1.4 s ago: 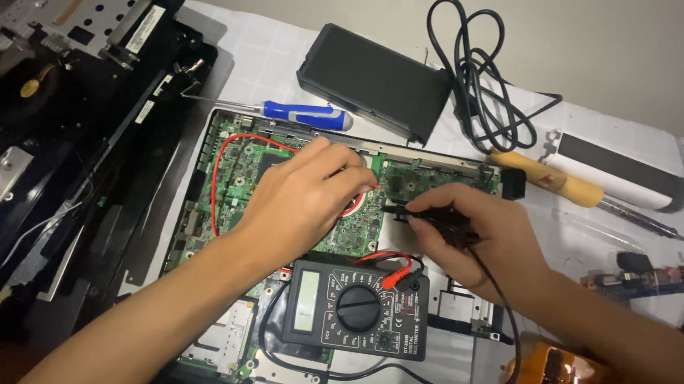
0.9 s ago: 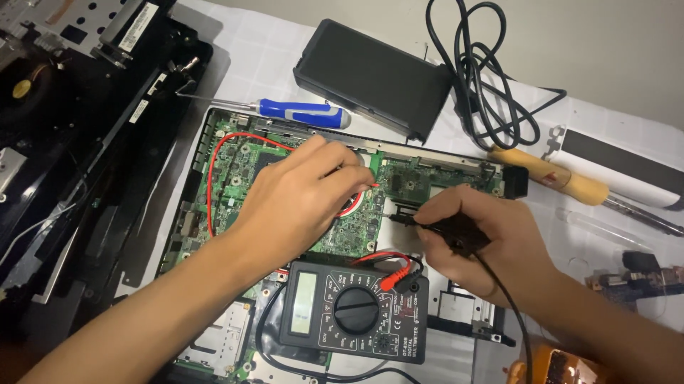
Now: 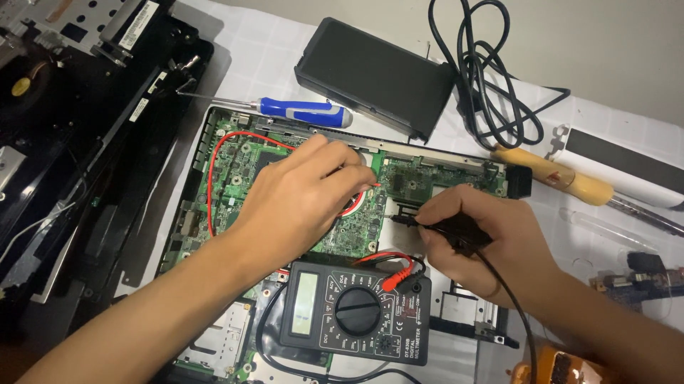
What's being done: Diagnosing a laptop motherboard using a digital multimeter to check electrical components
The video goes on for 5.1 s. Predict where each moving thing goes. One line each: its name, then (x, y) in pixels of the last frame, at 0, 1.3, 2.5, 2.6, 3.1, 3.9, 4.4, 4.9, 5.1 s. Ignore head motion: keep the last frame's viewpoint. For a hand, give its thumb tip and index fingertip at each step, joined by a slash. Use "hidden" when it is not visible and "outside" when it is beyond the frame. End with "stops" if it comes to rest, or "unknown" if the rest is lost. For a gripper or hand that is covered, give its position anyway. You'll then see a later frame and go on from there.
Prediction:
black multimeter probe: (438, 226) (436, 226) (428, 211) (428, 211) (427, 212) (425, 221) stops
left hand: (355, 180)/(368, 179) (358, 183)/(368, 180) (348, 184)/(367, 180) (348, 184)/(367, 180) (349, 183)/(365, 180) (348, 183)/(365, 180) (349, 183)/(366, 180) (340, 183)/(366, 178) (335, 187)/(365, 179)
right hand: (428, 236)/(425, 226) (424, 235)/(420, 228) (424, 221)/(406, 209) (425, 219)/(408, 211) (425, 217)/(406, 214) (430, 224)/(404, 217) (428, 225)/(404, 215) stops

